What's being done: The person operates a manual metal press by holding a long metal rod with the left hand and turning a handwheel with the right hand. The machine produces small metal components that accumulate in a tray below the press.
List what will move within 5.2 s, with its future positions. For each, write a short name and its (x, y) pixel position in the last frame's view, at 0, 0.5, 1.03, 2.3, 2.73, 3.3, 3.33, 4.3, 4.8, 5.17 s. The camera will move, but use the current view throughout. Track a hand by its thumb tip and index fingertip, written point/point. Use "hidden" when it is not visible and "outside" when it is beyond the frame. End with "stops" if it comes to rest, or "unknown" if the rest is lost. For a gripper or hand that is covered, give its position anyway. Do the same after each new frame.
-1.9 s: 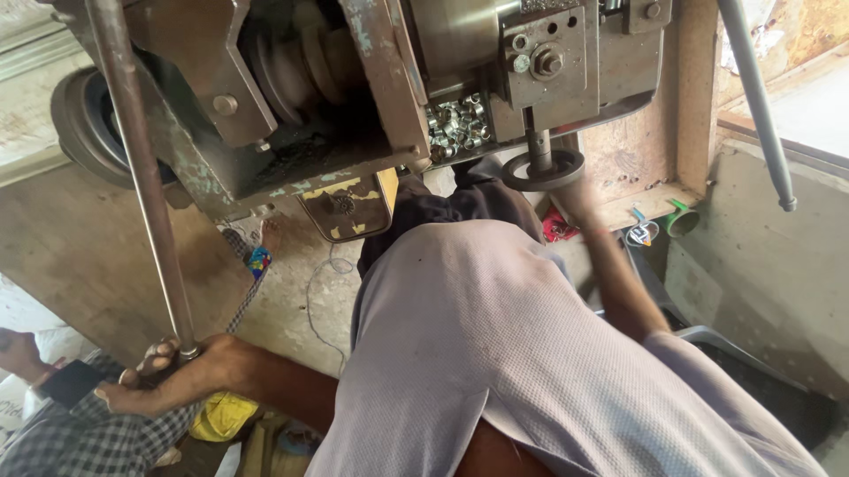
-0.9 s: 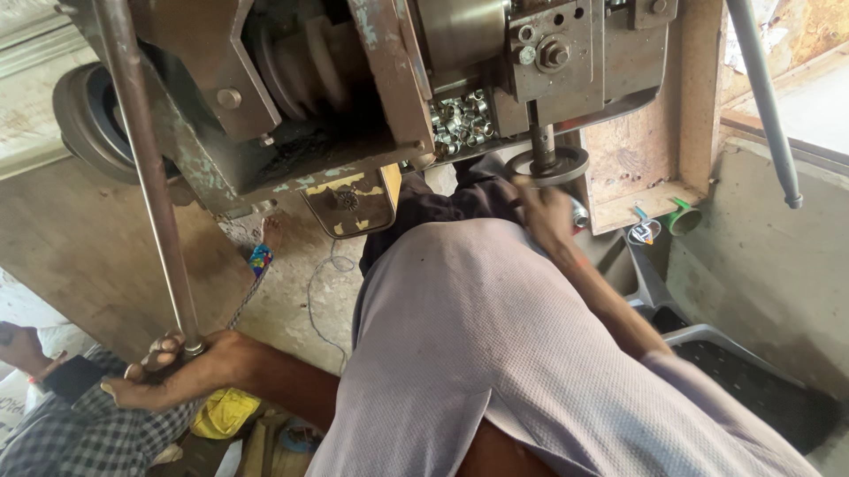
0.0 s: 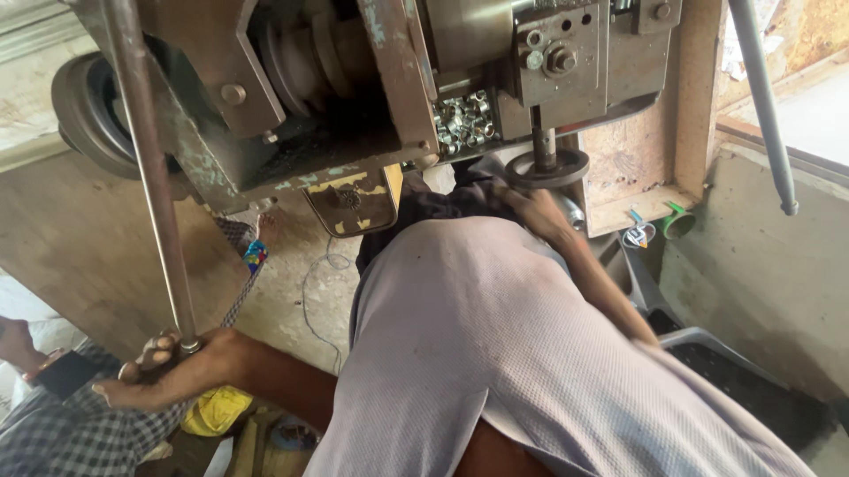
long metal lever rod: (154, 175) (149, 174) (150, 177) (171, 175) (148, 169) (154, 171) (155, 171) (152, 160) (142, 161) (138, 161)
left hand: (95, 391)/(122, 368) (100, 388)/(129, 368) (101, 390)/(131, 368) (134, 384)/(152, 360) (98, 387)/(130, 370) (101, 386)/(129, 368) (101, 387)/(129, 368) (98, 384)/(132, 365) (89, 390)/(120, 369) (86, 391)/(116, 372)
right hand: (520, 190)/(516, 195) (564, 166)/(542, 183) (583, 164)/(558, 195) (509, 179)/(499, 170) (551, 182)/(547, 168) (600, 162)/(560, 182) (601, 161)/(562, 184) (528, 206)/(519, 212) (507, 187)/(512, 188) (518, 187)/(517, 188)

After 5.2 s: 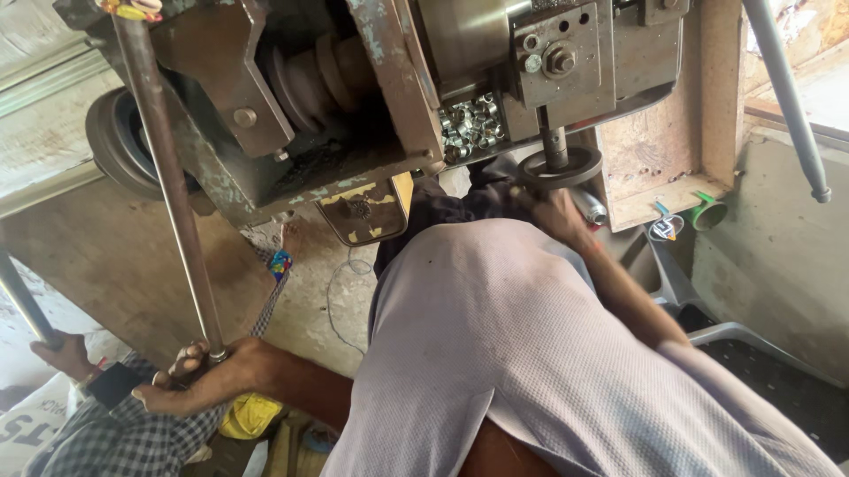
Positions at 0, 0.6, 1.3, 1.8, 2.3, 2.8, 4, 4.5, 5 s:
right hand: (536, 186)/(535, 186) (626, 150)/(595, 193) (533, 189)/(537, 189) (558, 178)/(550, 171) (609, 156)/(577, 169) (625, 150)/(591, 192) (563, 179)/(553, 171) (616, 155)/(581, 186) (553, 172)/(544, 193)

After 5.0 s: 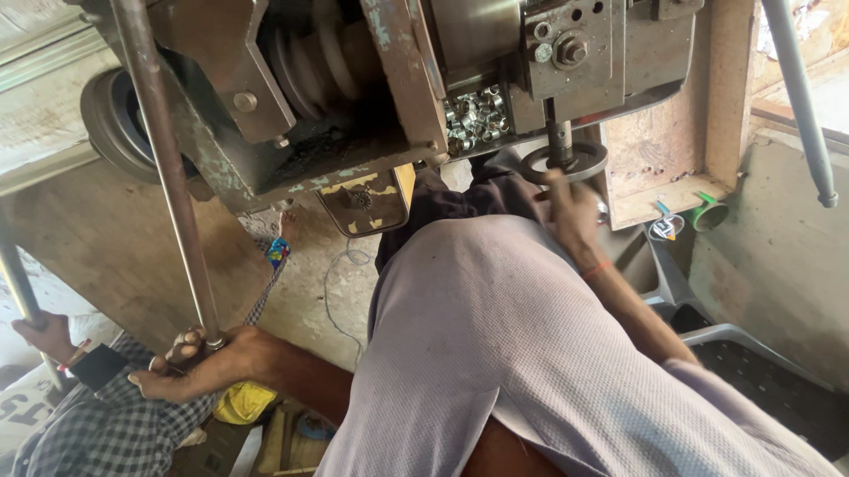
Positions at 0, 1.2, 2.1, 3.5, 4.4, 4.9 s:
left hand: (130, 379)/(154, 361) (132, 388)/(159, 366) (137, 384)/(166, 366) (131, 386)/(157, 372) (132, 384)/(158, 366) (150, 391)/(176, 363)
right hand: (557, 170)/(547, 192) (560, 177)/(556, 168) (544, 176)/(540, 184) (543, 177)/(540, 191) (521, 178)/(529, 183) (546, 202)/(541, 178)

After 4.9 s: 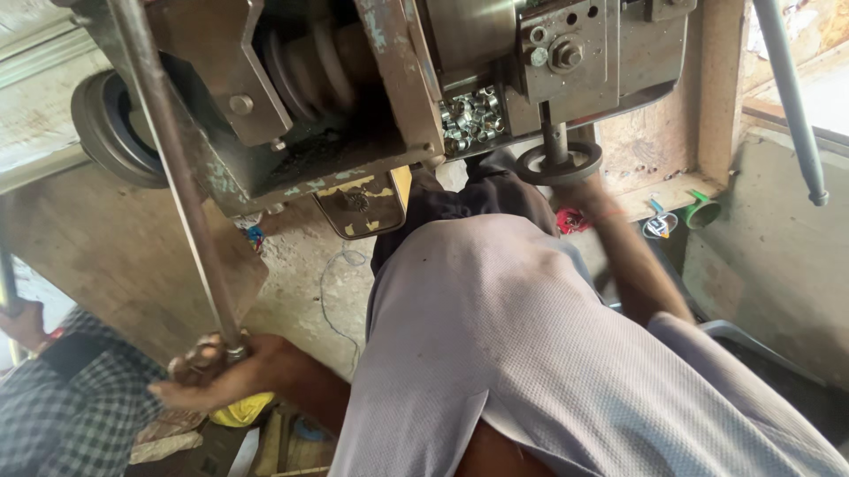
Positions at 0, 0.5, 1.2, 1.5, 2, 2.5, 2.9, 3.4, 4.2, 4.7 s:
left hand: (152, 390)/(177, 362) (128, 389)/(156, 370) (132, 383)/(157, 365) (132, 383)/(159, 363) (126, 383)/(154, 365) (149, 378)/(181, 352) (160, 380)/(188, 356) (162, 378)/(188, 355) (127, 386)/(157, 367) (129, 382)/(158, 366)
right hand: (547, 200)/(542, 176) (571, 175)/(568, 162) (626, 143)/(591, 183) (616, 158)/(586, 193) (570, 182)/(560, 188) (533, 176)/(534, 159) (536, 174)/(541, 163) (529, 174)/(539, 171) (534, 178)/(532, 185) (618, 151)/(577, 176)

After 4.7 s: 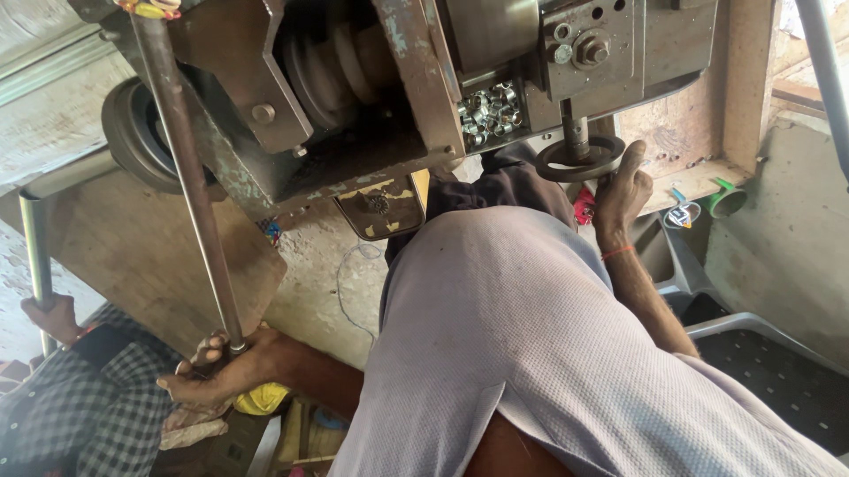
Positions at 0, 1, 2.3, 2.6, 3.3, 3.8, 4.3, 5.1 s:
left hand: (157, 381)/(183, 366) (170, 381)/(194, 357) (156, 385)/(181, 364) (158, 382)/(182, 364) (156, 381)/(178, 362) (177, 381)/(197, 356) (180, 383)/(207, 356) (161, 386)/(185, 368)
right hand: (639, 148)/(596, 174) (547, 184)/(545, 175) (593, 162)/(572, 184) (644, 148)/(599, 155) (537, 181)/(540, 181) (567, 186)/(553, 174) (542, 178)/(541, 171) (553, 181)/(549, 180)

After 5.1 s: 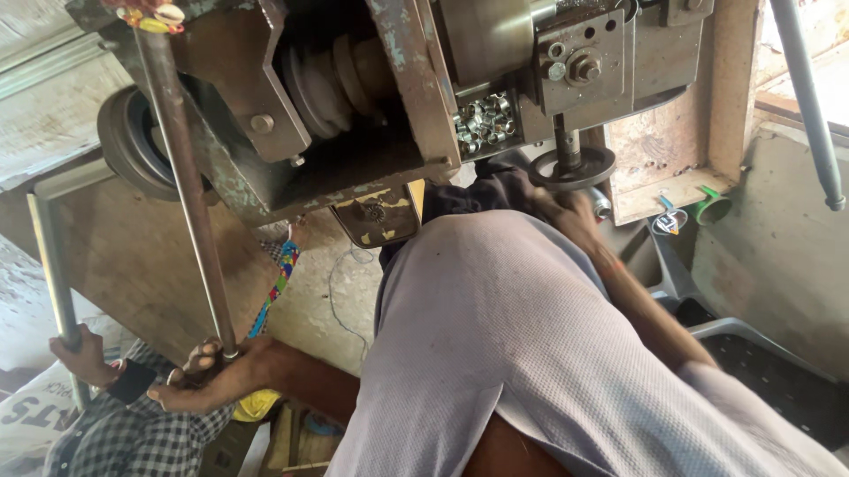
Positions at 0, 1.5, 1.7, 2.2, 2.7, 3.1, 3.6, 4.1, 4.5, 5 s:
left hand: (149, 397)/(174, 378) (168, 391)/(192, 365) (153, 395)/(177, 367) (142, 394)/(171, 371) stops
right hand: (541, 188)/(538, 188) (564, 175)/(551, 170) (548, 182)/(537, 176) (536, 184)/(535, 186) (628, 146)/(592, 182) (536, 179)/(539, 200) (534, 198)/(535, 187) (549, 188)/(545, 179) (552, 176)/(546, 198) (635, 150)/(596, 185)

